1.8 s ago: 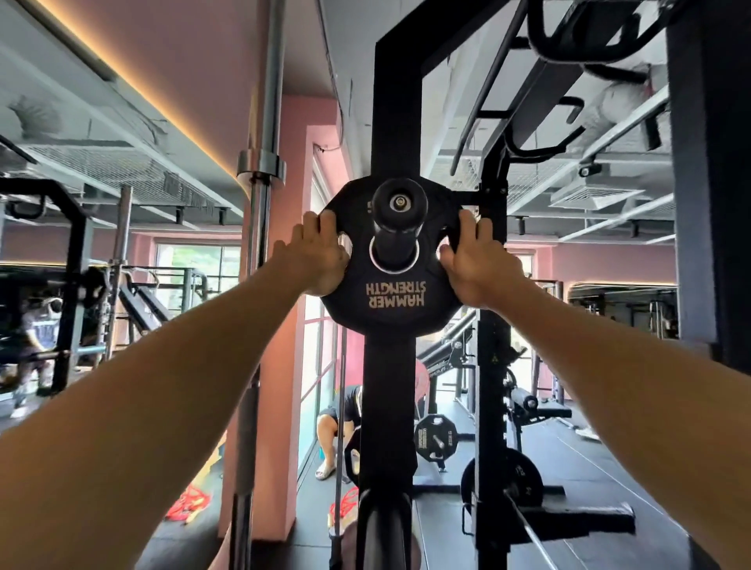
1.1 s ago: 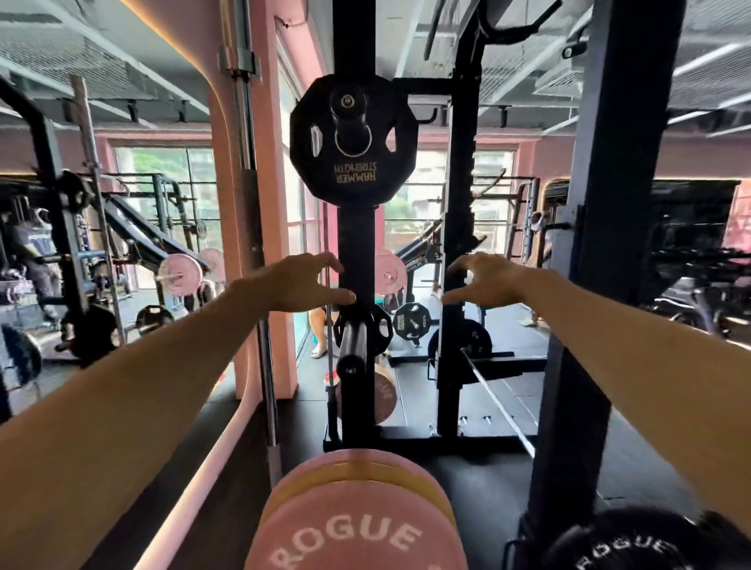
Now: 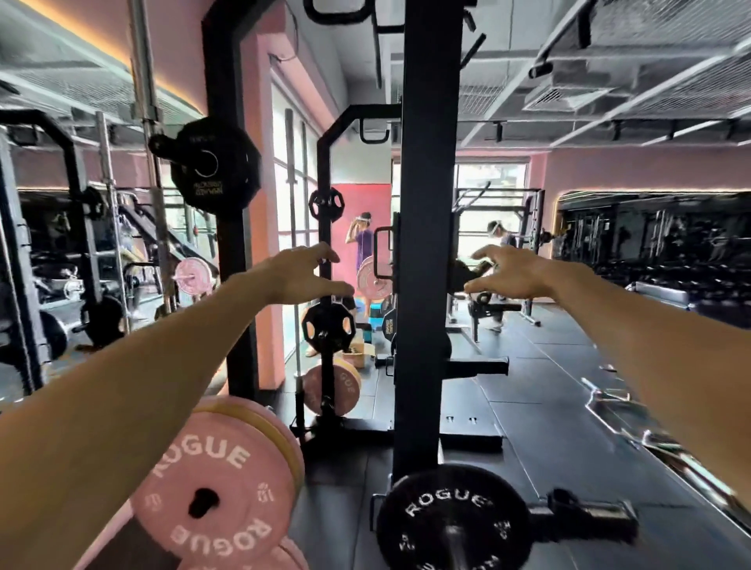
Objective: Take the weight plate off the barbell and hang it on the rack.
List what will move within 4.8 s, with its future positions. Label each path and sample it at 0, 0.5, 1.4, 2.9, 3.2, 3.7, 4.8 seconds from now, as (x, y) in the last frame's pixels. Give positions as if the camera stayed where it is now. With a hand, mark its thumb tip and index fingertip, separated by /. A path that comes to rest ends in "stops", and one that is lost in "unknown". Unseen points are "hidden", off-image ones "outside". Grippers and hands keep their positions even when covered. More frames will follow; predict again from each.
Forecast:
black Rogue 5 kg bumper plate: (454, 531) (454, 531) (454, 531) outside outside outside (551, 509)
left hand: (353, 288)/(339, 259) (440, 312)/(414, 283) (451, 491)/(421, 456) outside/(412, 557) outside outside (452, 391)/(357, 319)
right hand: (464, 284)/(472, 255) (544, 320)/(542, 286) (511, 478)/(520, 449) outside outside outside (698, 395)/(679, 348)

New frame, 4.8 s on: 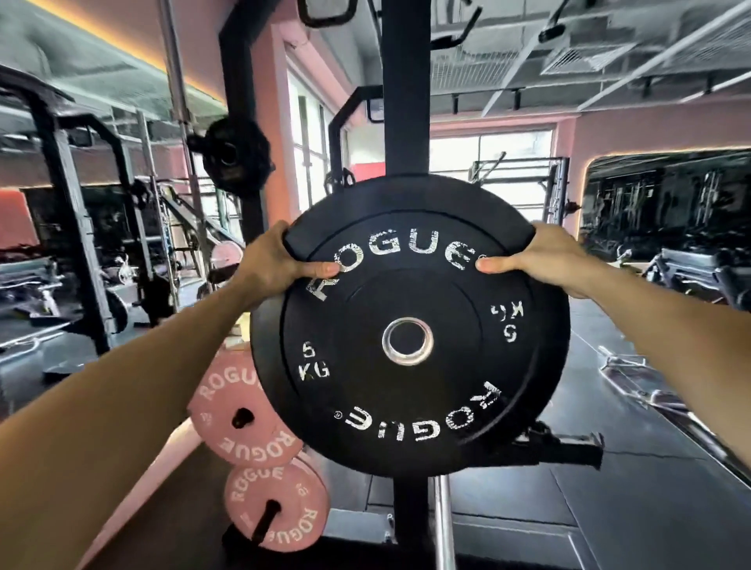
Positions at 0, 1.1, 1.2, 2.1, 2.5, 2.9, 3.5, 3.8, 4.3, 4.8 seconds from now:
black Rogue 5 kg bumper plate: (407, 336) (215, 266) (189, 267) (175, 270) (200, 271) (215, 270) (239, 263) (247, 259) stops
left hand: (343, 267)/(308, 242) (152, 216)/(147, 196) (130, 217)/(128, 199) (132, 230)/(131, 217) (166, 236)/(160, 225) (183, 240)/(177, 228) (208, 238)/(202, 225) (218, 237)/(210, 226) (220, 236)/(210, 228) (214, 282)/(212, 263)
right hand: (475, 268)/(491, 251) (233, 215)/(270, 206) (208, 218)/(249, 210) (191, 229)/(219, 222) (213, 235)/(245, 232) (227, 237)/(257, 231) (254, 235)/(278, 227) (264, 234)/(286, 225) (269, 234)/(293, 222) (270, 271)/(289, 250)

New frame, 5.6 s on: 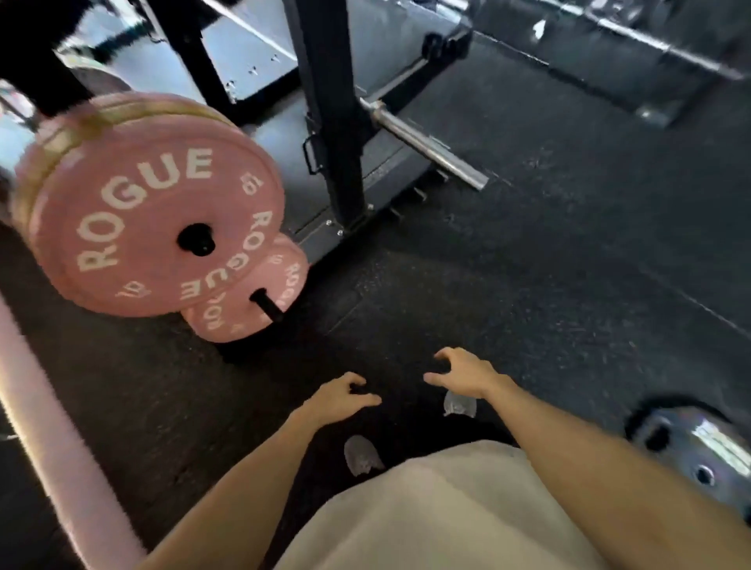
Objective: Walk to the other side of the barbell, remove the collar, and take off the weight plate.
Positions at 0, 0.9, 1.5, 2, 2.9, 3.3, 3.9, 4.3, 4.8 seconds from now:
left hand: (381, 397)/(365, 384) (626, 275)/(595, 276) (643, 133)/(618, 141) (634, 49)/(612, 62) outside outside outside outside outside
right hand: (421, 371)/(435, 354) (680, 310)/(681, 314) (701, 142)/(699, 150) (684, 33)/(678, 42) outside outside outside outside outside

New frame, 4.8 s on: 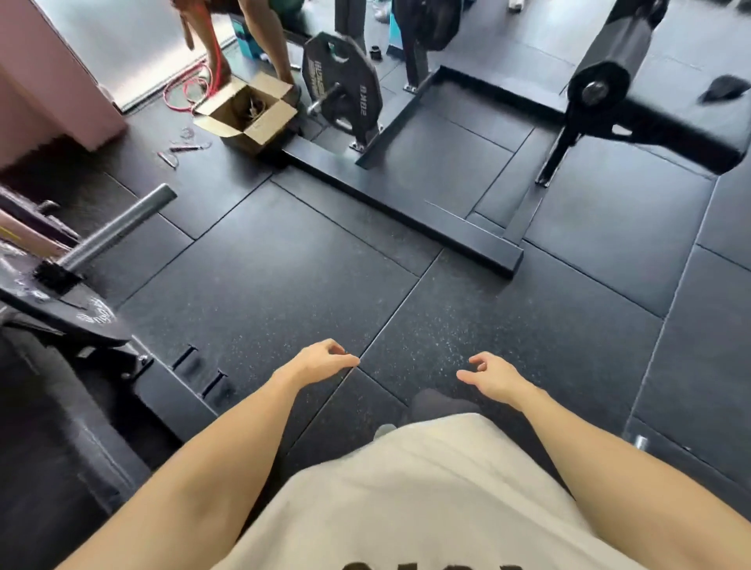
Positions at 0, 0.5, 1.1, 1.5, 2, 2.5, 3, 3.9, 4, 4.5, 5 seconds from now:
left hand: (359, 359)/(345, 356) (315, 195)/(303, 207) (193, 142)/(187, 165) (165, 142)/(166, 168) (188, 113)/(190, 139) (142, 117)/(141, 147) (7, 196)/(2, 232) (71, 282)/(72, 290) (64, 283)/(66, 291) (53, 289)/(55, 300) (42, 289)/(56, 291)
right hand: (456, 374)/(468, 364) (391, 191)/(400, 190) (247, 113)/(249, 115) (190, 110)/(184, 119) (172, 102)/(161, 117) (124, 104)/(107, 120) outside (31, 247)/(36, 257) (23, 248)/(34, 257) (46, 277)/(11, 275) (29, 269)/(21, 272)

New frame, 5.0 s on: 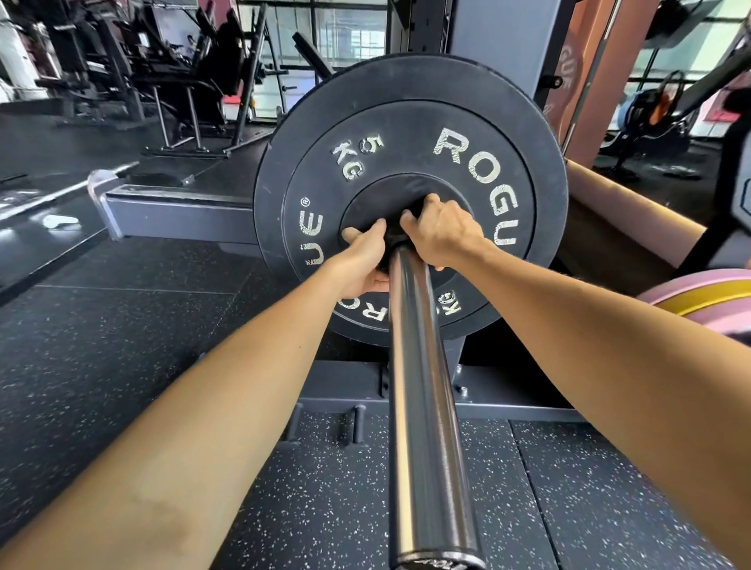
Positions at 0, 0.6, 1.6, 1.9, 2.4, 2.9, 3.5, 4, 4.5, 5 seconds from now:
black barbell collar clamp: (399, 243) (408, 244) (422, 332) (437, 460) outside (74, 171) (186, 152) (221, 184) (204, 180) (208, 183)
left hand: (380, 221)/(381, 241) (414, 214)/(389, 228) (407, 314)/(386, 323) (423, 446)/(434, 442) outside (10, 239)/outside (181, 170)/(165, 133) (215, 199)/(200, 169) (193, 215)/(157, 162) (186, 257)/(171, 209)
right hand: (408, 207)/(429, 216) (421, 210)/(431, 249) (489, 320)/(474, 386) (530, 437)/(513, 543) (413, 542)/outside (155, 138)/(190, 166) (232, 140)/(228, 142) (248, 169)/(253, 171) (244, 177)/(238, 172) (195, 256)/(219, 211)

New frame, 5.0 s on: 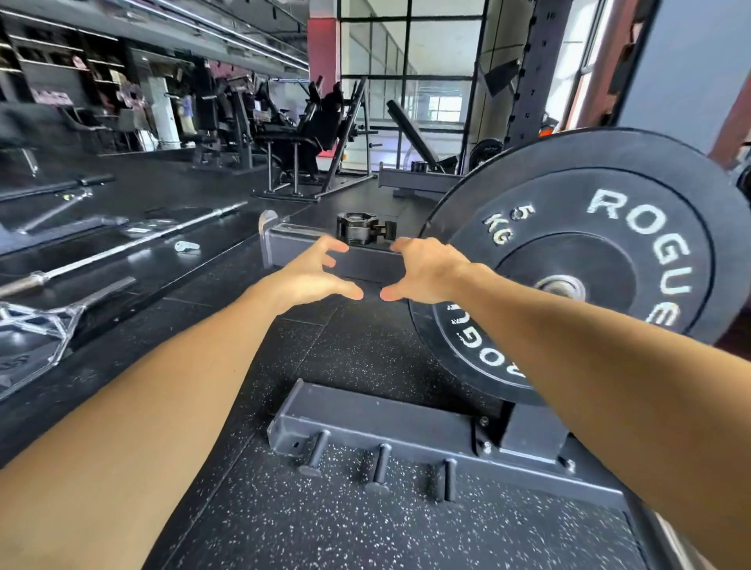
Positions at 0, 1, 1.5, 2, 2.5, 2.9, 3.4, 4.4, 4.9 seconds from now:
black Rogue 5 kg bumper plate: (573, 280) (551, 282) (560, 294) (619, 401) (693, 537) outside outside hidden hidden
left hand: (363, 292)/(348, 249) (500, 257)/(434, 201) (502, 272)/(439, 231) (534, 392)/(427, 299) outside/(414, 390) unknown
right hand: (378, 292)/(393, 255) (670, 277)/(738, 241) (694, 284)/(717, 257) outside outside unknown

